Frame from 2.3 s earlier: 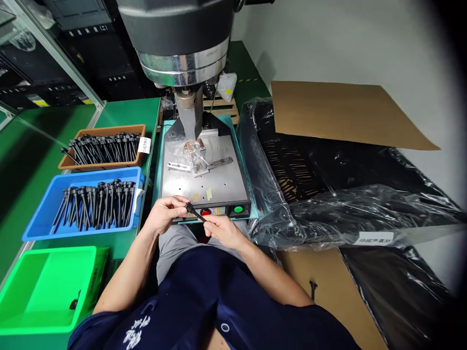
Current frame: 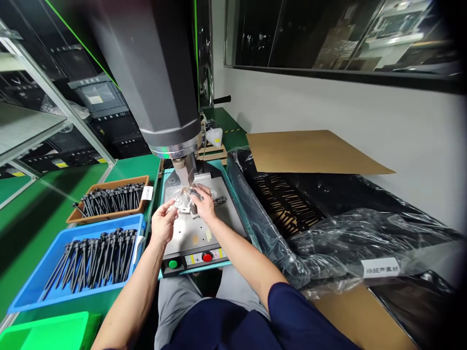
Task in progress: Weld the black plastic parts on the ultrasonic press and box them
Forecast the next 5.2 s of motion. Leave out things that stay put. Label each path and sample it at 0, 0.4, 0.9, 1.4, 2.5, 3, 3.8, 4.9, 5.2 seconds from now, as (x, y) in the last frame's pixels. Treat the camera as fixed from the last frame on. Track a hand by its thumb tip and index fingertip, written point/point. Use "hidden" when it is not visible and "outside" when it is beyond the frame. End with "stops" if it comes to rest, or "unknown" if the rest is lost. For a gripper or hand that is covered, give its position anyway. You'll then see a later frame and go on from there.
left hand: (178, 207)/(174, 201) (176, 206)/(173, 200) (178, 206)/(175, 198) (173, 205)/(167, 191) (159, 208)/(156, 197) (189, 202)/(185, 188) (191, 203)/(185, 186) (196, 207)/(197, 189) (189, 210)/(188, 193)
right hand: (192, 196)/(191, 189) (189, 189)/(188, 185) (201, 188)/(196, 183) (205, 183)/(205, 184) (201, 202)/(201, 202) (201, 200)/(202, 201) (202, 191)/(205, 193) (212, 199)/(215, 200) (218, 202)/(219, 203)

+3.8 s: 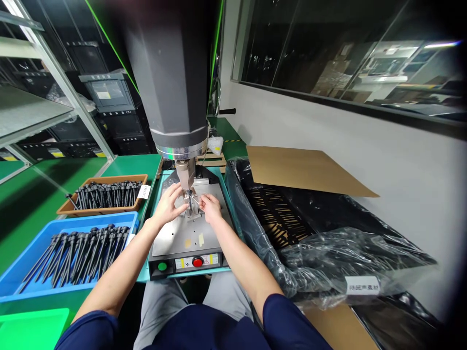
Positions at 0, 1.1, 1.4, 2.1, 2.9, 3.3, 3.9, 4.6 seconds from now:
clear plastic film: (184, 200) (186, 201) (181, 203) (181, 203) (181, 203) (181, 203) (175, 205) (179, 206)
left hand: (188, 205)/(184, 187) (192, 209)/(195, 192) (186, 212)/(187, 195) (160, 264)/(155, 246) (178, 239)/(178, 236) (178, 231)/(178, 224) (167, 223)/(164, 211) (170, 220)/(168, 207)
right hand: (200, 194)/(202, 197) (209, 203)/(211, 204) (214, 207)/(215, 207) (234, 258)/(234, 242) (234, 252)/(234, 243) (211, 227)/(209, 223) (195, 202)/(197, 195) (192, 196)/(192, 190)

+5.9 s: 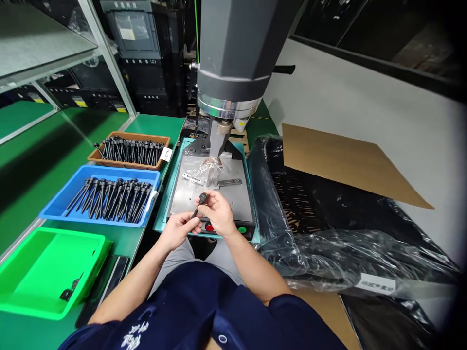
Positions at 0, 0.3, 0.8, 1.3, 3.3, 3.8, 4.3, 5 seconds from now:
black plastic stem with round head: (199, 205) (188, 204) (156, 200) (136, 201) hidden hidden hidden hidden
black plastic stem with round head: hidden hidden hidden hidden hidden hidden (302, 275) (206, 225)
small black plastic cap: hidden hidden hidden hidden (75, 275) (84, 244) (184, 214) (192, 212)
left hand: (201, 219)/(203, 221) (192, 218)/(196, 223) (158, 209)/(159, 207) (130, 200)/(131, 199) (79, 284)/(81, 278) (88, 243)/(91, 240) (187, 220)/(187, 212) (194, 217)/(196, 209)
right hand: (199, 207)/(204, 194) (187, 207)/(190, 194) (178, 210)/(182, 197) (215, 218)/(216, 213) unknown

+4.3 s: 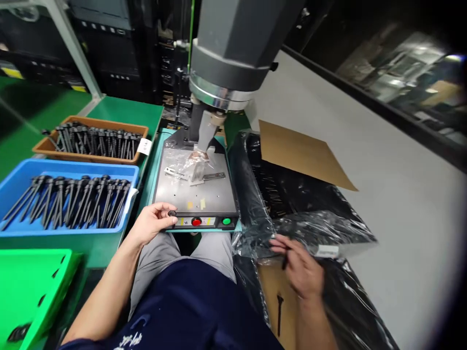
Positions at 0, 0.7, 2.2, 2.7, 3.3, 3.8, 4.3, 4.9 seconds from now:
black plastic stem with round head: (285, 257) (196, 222) (211, 220) (215, 186) (211, 167) (205, 162) (202, 163) (202, 166)
small black plastic cap: (172, 214) (181, 210) (203, 205) hidden hidden hidden hidden hidden
left hand: (177, 220)/(175, 210) (183, 215)/(184, 206) (202, 210)/(202, 202) (187, 193)/(184, 192) (181, 179)/(174, 170) (175, 171)/(169, 162) (173, 173)/(167, 164) (171, 178)/(167, 170)
right hand: (275, 246)/(267, 241) (200, 233)/(198, 226) (208, 206)/(201, 206) (212, 175)/(213, 173) (206, 164)/(207, 157) (200, 156)/(202, 149) (203, 156)/(201, 149) (223, 158)/(213, 159)

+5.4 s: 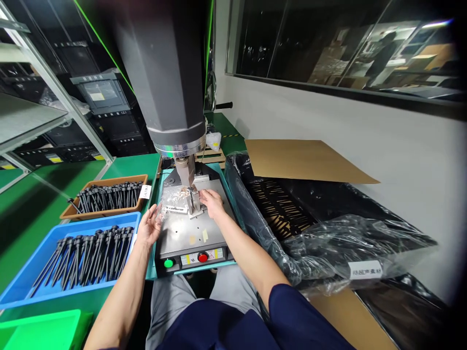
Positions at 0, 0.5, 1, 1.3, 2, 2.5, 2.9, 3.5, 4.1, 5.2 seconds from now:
right hand: (202, 190)/(201, 193) (200, 191)/(201, 195) (199, 191)/(201, 195) (199, 188)/(200, 191) (202, 187)/(200, 191) (216, 198)/(215, 201) (236, 244)/(240, 230) (238, 251)/(242, 232) (238, 249)/(241, 233) (193, 197)/(193, 187)

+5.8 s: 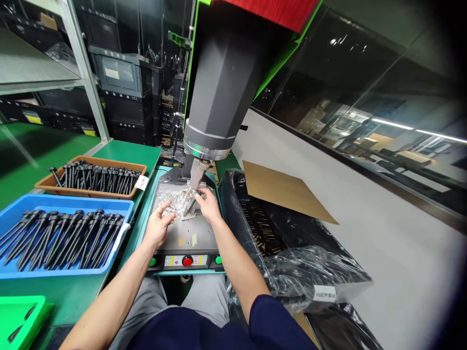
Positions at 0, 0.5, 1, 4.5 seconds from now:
black plastic stem with round head: (197, 197) (206, 228) (190, 235) hidden
left hand: (176, 213)/(171, 201) (173, 239)/(171, 237) (189, 247)/(188, 247) (175, 254)/(174, 247)
right hand: (196, 196)/(196, 191) (201, 232)/(204, 223) (191, 232)/(195, 225) (261, 282)/(264, 285)

